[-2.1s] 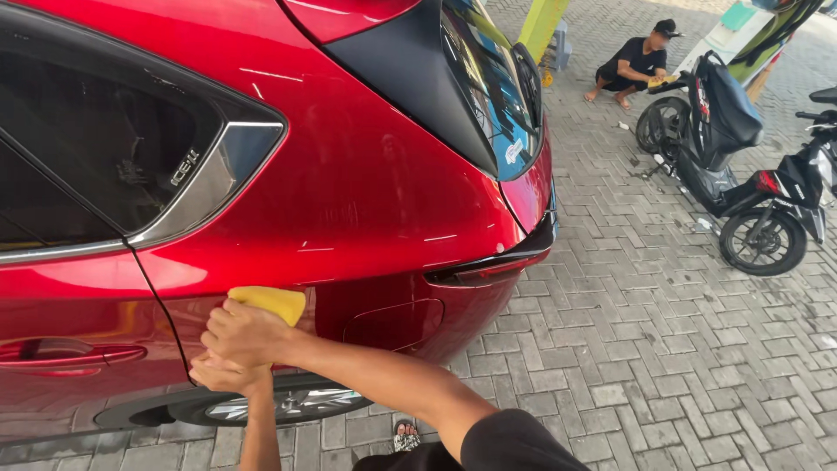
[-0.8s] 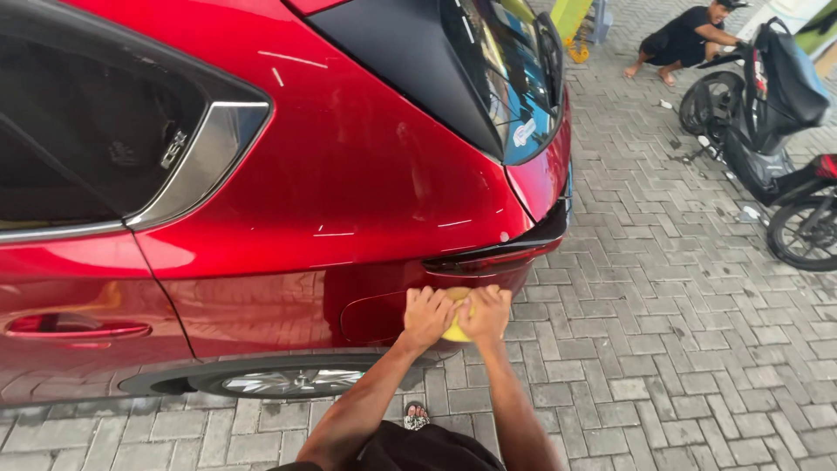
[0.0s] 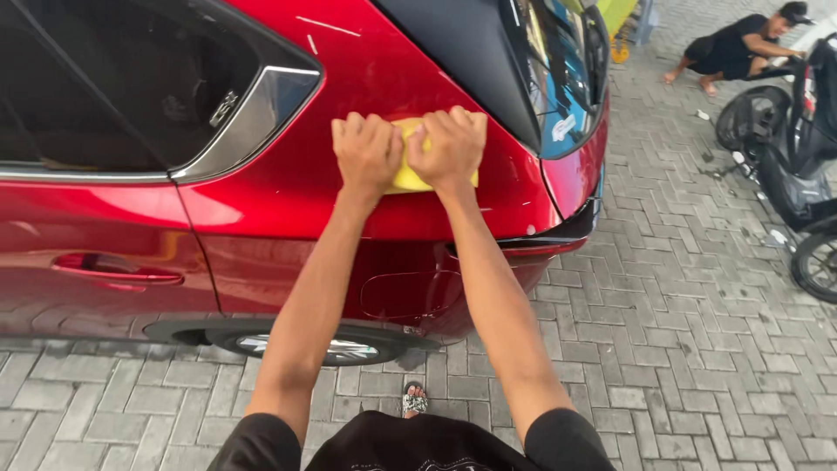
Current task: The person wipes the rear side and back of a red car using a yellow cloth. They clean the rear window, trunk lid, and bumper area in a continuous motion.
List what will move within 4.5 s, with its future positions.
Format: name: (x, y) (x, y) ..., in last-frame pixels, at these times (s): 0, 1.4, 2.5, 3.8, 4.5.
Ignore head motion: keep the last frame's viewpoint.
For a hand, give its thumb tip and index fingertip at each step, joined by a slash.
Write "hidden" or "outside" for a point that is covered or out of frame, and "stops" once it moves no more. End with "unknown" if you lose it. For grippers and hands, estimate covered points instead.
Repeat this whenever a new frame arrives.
yellow cloth: (411, 157) (450, 103) (360, 273) (301, 130) (372, 232)
left hand: (409, 124)/(396, 139) (479, 52)/(459, 48) (364, 277)/(361, 276) (269, 90)/(268, 96) (365, 217)/(359, 212)
right hand: (414, 128)/(423, 136) (473, 58)/(478, 77) (359, 284)/(375, 269) (271, 102)/(301, 91) (364, 231)/(380, 216)

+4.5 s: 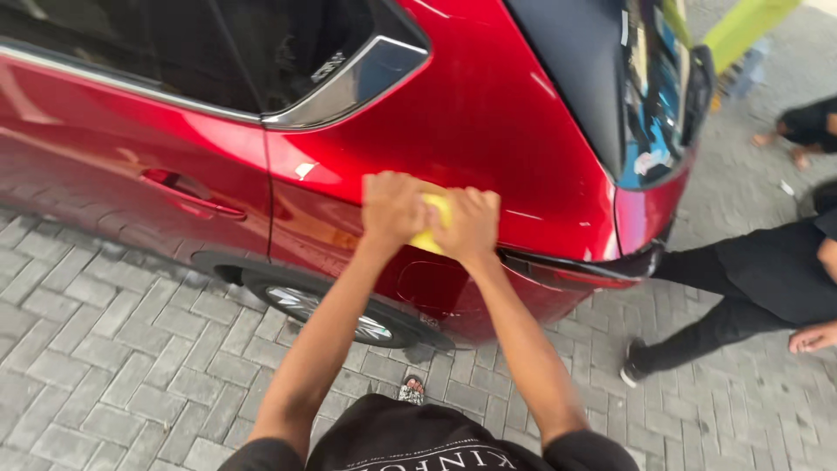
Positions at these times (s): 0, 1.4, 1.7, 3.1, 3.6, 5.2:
yellow cloth: (430, 217) hidden (589, 87) (648, 244) (648, 209) hidden

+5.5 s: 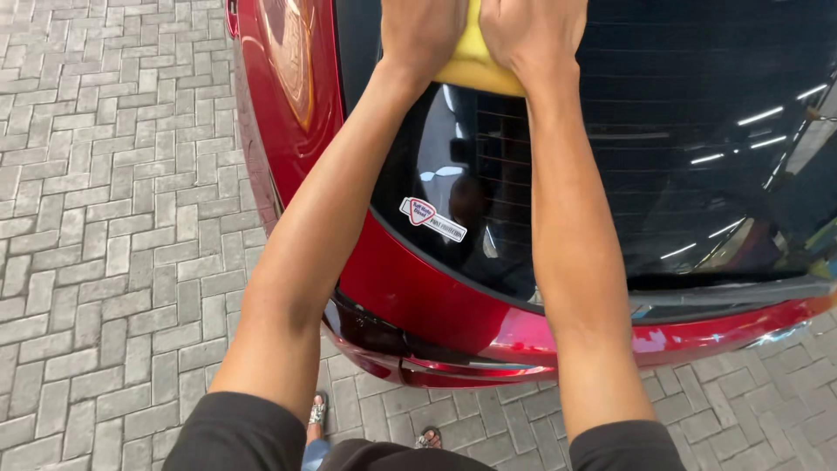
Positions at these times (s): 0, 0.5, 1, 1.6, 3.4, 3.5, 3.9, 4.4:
yellow cloth: hidden (426, 189) (407, 306) (438, 247) hidden (590, 108) (582, 195) (559, 272)

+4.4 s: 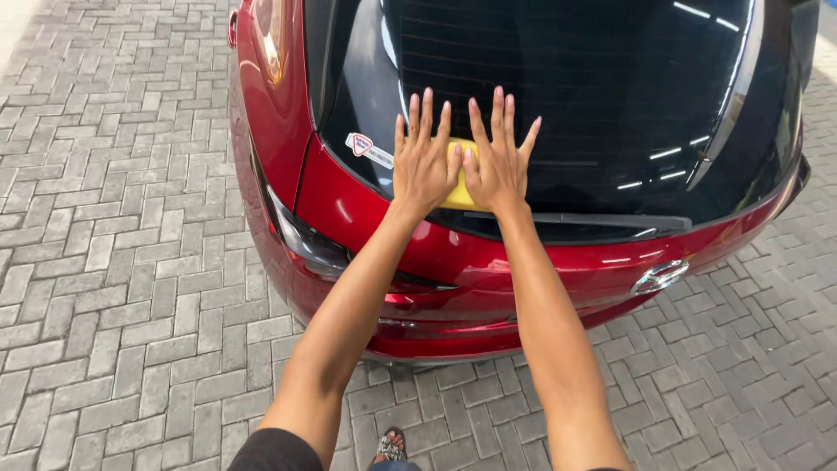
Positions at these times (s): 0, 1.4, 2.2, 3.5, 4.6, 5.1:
yellow cloth: (459, 175) outside (500, 28) (396, 207) (418, 239) (424, 226)
left hand: (468, 143)/(457, 93) outside outside (379, 207)/(369, 202) (388, 241)/(414, 221) (434, 248)/(404, 206)
right hand: (459, 147)/(468, 91) outside outside/(515, 11) (376, 207)/(379, 195) (492, 250)/(494, 212) (523, 223)/(531, 213)

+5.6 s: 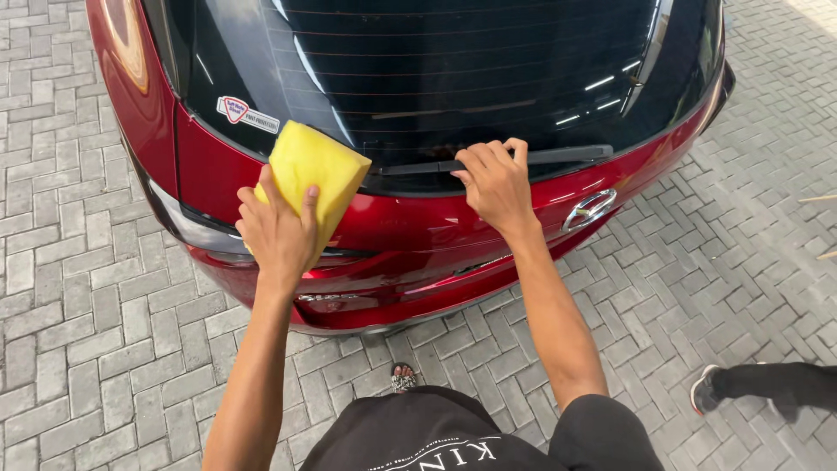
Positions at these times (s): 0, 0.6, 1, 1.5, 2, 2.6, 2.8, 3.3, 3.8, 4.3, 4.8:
yellow cloth: (311, 183) (426, 147) (493, 130) (534, 130) (504, 138) (289, 128) (231, 126) (323, 121) (506, 107) (571, 109) (482, 48)
black rear wiper arm: (497, 161) (514, 159) (523, 156) (524, 155) (519, 151) (520, 150) (522, 148) (523, 151) (525, 154) (531, 160) (529, 159)
left hand: (317, 195)/(271, 173) (444, 166)/(420, 126) (517, 148)/(510, 110) (575, 137)/(556, 108) (516, 165)/(528, 127) (284, 133)/(258, 108) (214, 113)/(188, 99) (323, 131)/(293, 110) (528, 110)/(513, 77) (602, 111)/(590, 80) (493, 37)/(464, 10)
right hand: (453, 175)/(458, 164) (481, 176)/(482, 164) (497, 176)/(496, 160) (501, 174)/(501, 160) (499, 169)/(499, 155) (500, 160)/(498, 155) (501, 158)/(500, 155) (502, 159)/(499, 158) (506, 169)/(500, 158) (522, 173)/(513, 160) (525, 165)/(516, 159)

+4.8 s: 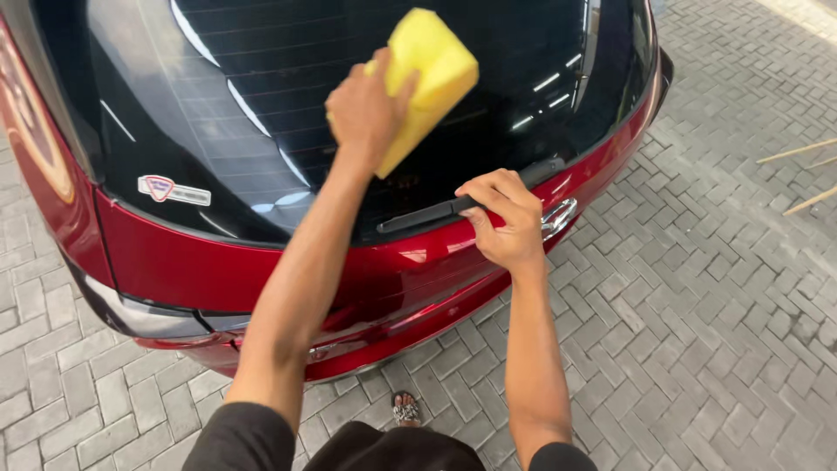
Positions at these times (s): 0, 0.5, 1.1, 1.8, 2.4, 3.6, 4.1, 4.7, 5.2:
yellow cloth: (412, 85) (168, 150) (146, 162) (300, 133) (322, 71) outside (327, 22) (368, 136) (445, 100)
black rear wiper arm: (471, 200) (445, 188) (434, 189) stops
left hand: (420, 73)/(387, 50) (139, 130)/(115, 127) (108, 136)/(98, 144) (321, 115)/(303, 84) (301, 31)/(305, 19) unknown
right hand: (466, 211)/(459, 201) (415, 204)/(413, 199) (376, 204)/(380, 191) (323, 143)/(305, 106) (332, 35)/(339, 32) outside outside/(343, 2) (381, 108)/(387, 119) (464, 62)/(467, 78)

